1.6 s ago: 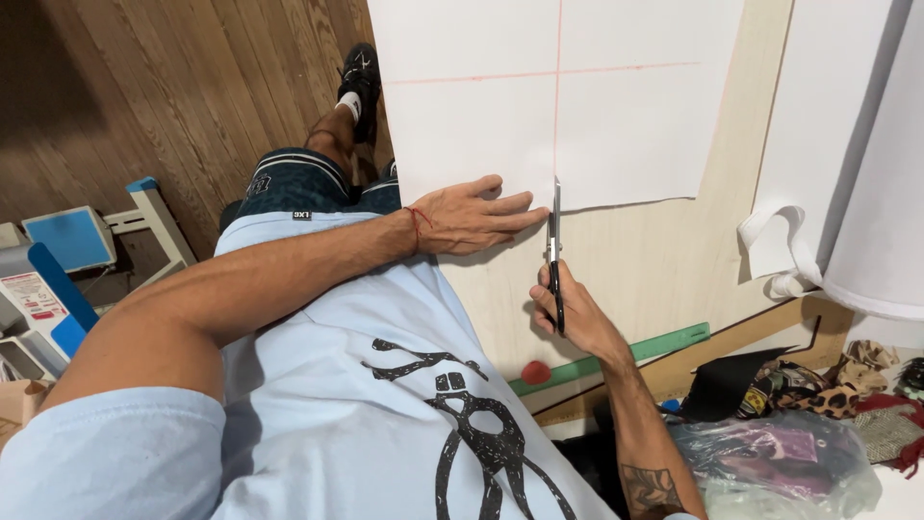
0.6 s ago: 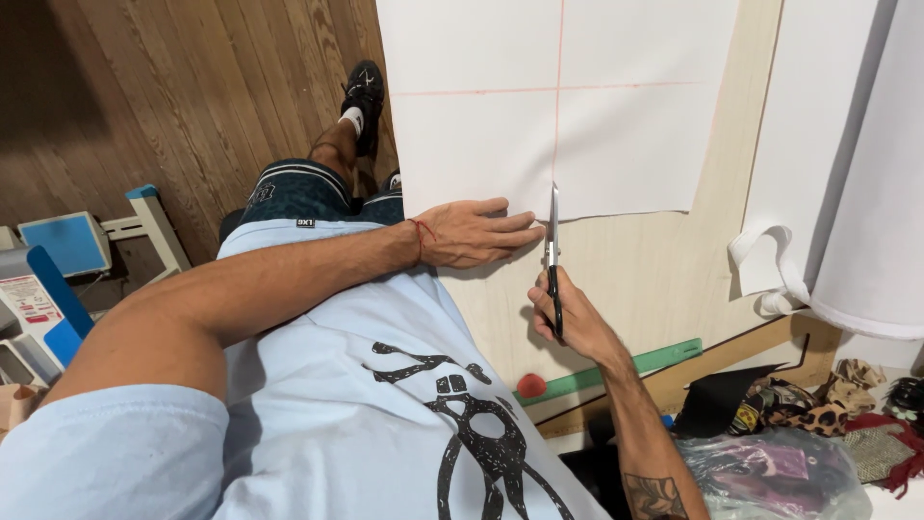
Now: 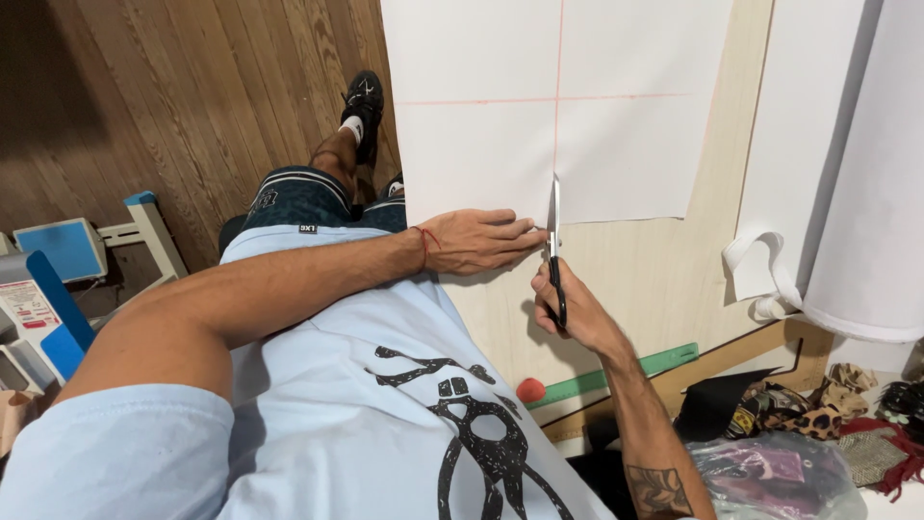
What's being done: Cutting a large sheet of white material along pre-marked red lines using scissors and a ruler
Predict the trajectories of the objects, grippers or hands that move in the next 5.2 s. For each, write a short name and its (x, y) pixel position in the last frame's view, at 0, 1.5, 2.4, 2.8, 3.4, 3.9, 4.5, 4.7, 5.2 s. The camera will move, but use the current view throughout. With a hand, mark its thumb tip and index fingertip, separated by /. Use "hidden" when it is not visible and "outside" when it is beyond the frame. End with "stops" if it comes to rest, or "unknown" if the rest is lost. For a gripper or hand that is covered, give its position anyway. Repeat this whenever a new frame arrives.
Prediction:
black-handled scissors: (554, 253) (559, 217) (559, 177) (557, 163) (560, 132) (562, 104) (564, 70) (565, 62) (568, 40)
left hand: (515, 266)/(538, 247) (515, 298)/(542, 253) (501, 300)/(543, 255) (499, 303)/(542, 257) (490, 300)/(551, 254) (508, 272)/(551, 256) (504, 272)/(548, 259) (507, 270)/(550, 259) (499, 291)/(555, 258)
right hand: (534, 277)/(538, 289) (534, 239)/(539, 253) (536, 198)/(542, 219) (533, 187)/(538, 209) (539, 155)/(550, 173) (538, 128)/(551, 150) (535, 96)/(559, 120) (535, 86)/(556, 112) (540, 65)/(557, 97)

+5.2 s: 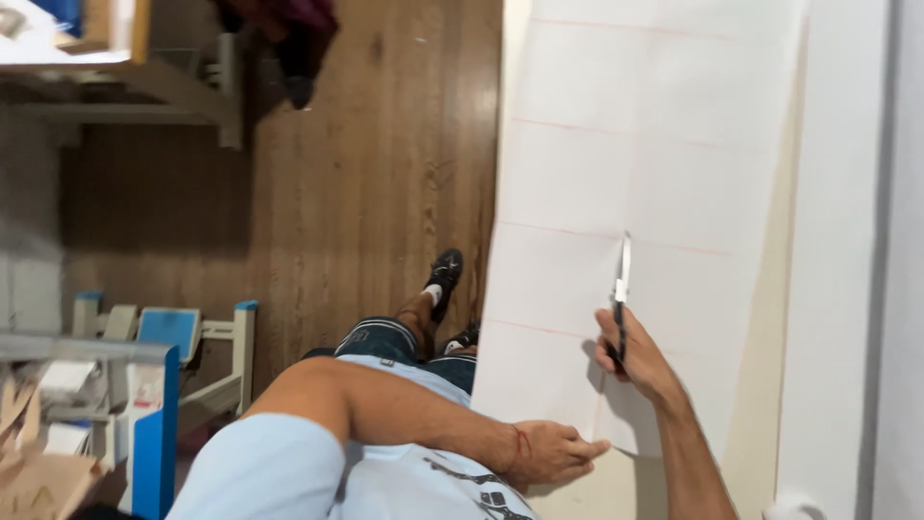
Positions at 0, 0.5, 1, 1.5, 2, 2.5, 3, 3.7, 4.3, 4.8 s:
black-handled scissors: (619, 299) (618, 303) (615, 306) (619, 304) (622, 307) (613, 299) (614, 297) (617, 278) (619, 253) (623, 231)
left hand: (535, 483)/(593, 465) (562, 455)/(612, 431) (514, 377)/(554, 358) (482, 366)/(481, 358) (532, 330)/(550, 310) (551, 317)/(587, 269) (555, 317)/(591, 266) (559, 313)/(593, 264) stops
right hand: (597, 312)/(608, 334) (597, 307)/(609, 335) (595, 309)/(606, 347) (597, 312)/(606, 339) (598, 312)/(605, 346) (595, 311)/(597, 331) (594, 309)/(595, 326) (594, 288)/(598, 309) (596, 265)/(601, 286) (600, 242)/(604, 265)

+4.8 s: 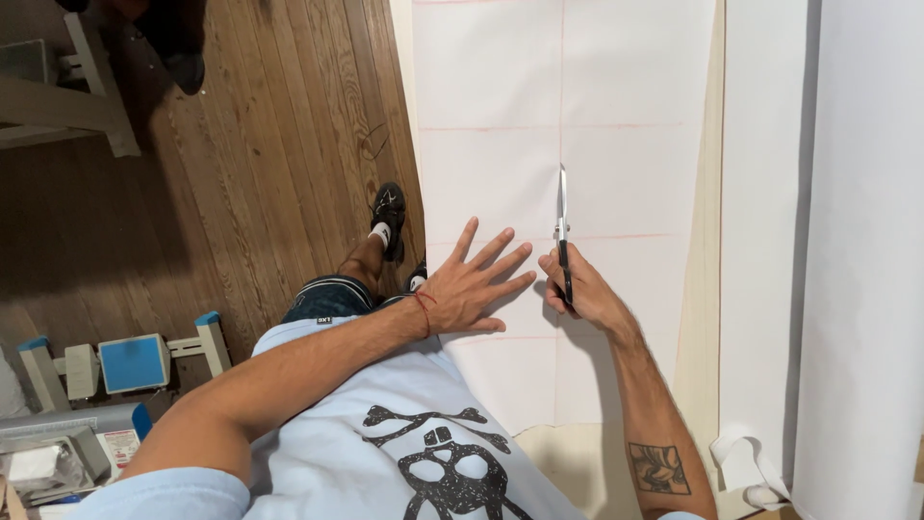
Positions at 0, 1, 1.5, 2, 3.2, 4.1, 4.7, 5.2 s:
black-handled scissors: (562, 237) (562, 204) (563, 184) (564, 159) (566, 99) (566, 59) (558, 48) (564, 72)
left hand: (513, 332)/(538, 275) (512, 331)/(537, 274) (512, 330)/(537, 274) (512, 328)/(538, 274) (500, 329)/(533, 273) (500, 329)/(531, 275) (447, 331)/(523, 296) (484, 107)/(512, 40)
right hand: (541, 255)/(548, 271) (539, 220)/(546, 238) (540, 197)/(547, 217) (539, 172)/(547, 195) (538, 114)/(550, 136) (535, 74)/(557, 98) (533, 60)/(550, 93) (545, 82)/(551, 114)

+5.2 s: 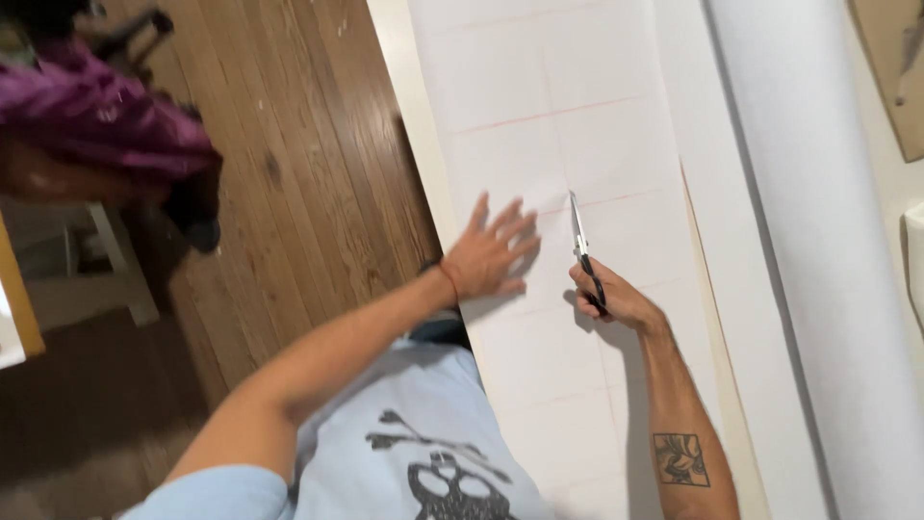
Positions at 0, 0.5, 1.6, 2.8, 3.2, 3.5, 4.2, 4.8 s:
black-handled scissors: (583, 254) (580, 257) (571, 225) (563, 173) (560, 157) (558, 144) (551, 109) (546, 74)
left hand: (523, 286)/(541, 239) (526, 282)/(545, 222) stops
right hand: (571, 265)/(577, 283) (564, 278)/(573, 289) (556, 244)/(565, 256) (548, 190)/(559, 209) (545, 174)/(556, 193) (542, 159)/(553, 180) (534, 122)/(545, 146) (530, 82)/(541, 112)

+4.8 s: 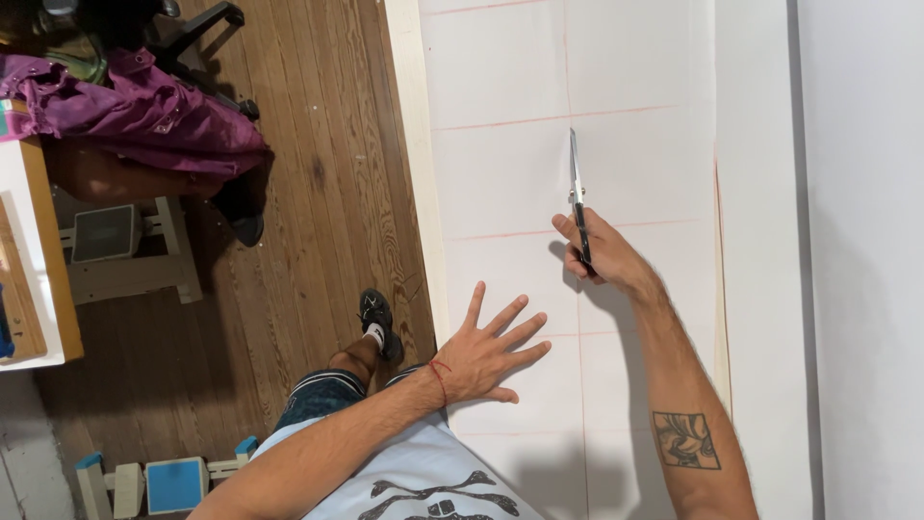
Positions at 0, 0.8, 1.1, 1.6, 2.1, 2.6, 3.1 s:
black-handled scissors: (577, 201) (576, 161) (574, 150) (576, 154) (574, 158) (572, 164) (573, 143)
left hand: (520, 404)/(549, 347) (522, 406)/(548, 346) (512, 405)/(548, 345) (535, 272)/(540, 233) (535, 153)/(542, 82) stops
right hand: (556, 211)/(567, 236) (551, 169)/(562, 196) (546, 163)/(568, 184) (555, 163)/(562, 189) (552, 176)/(560, 197) (548, 185)/(560, 201) (550, 165)/(561, 179)

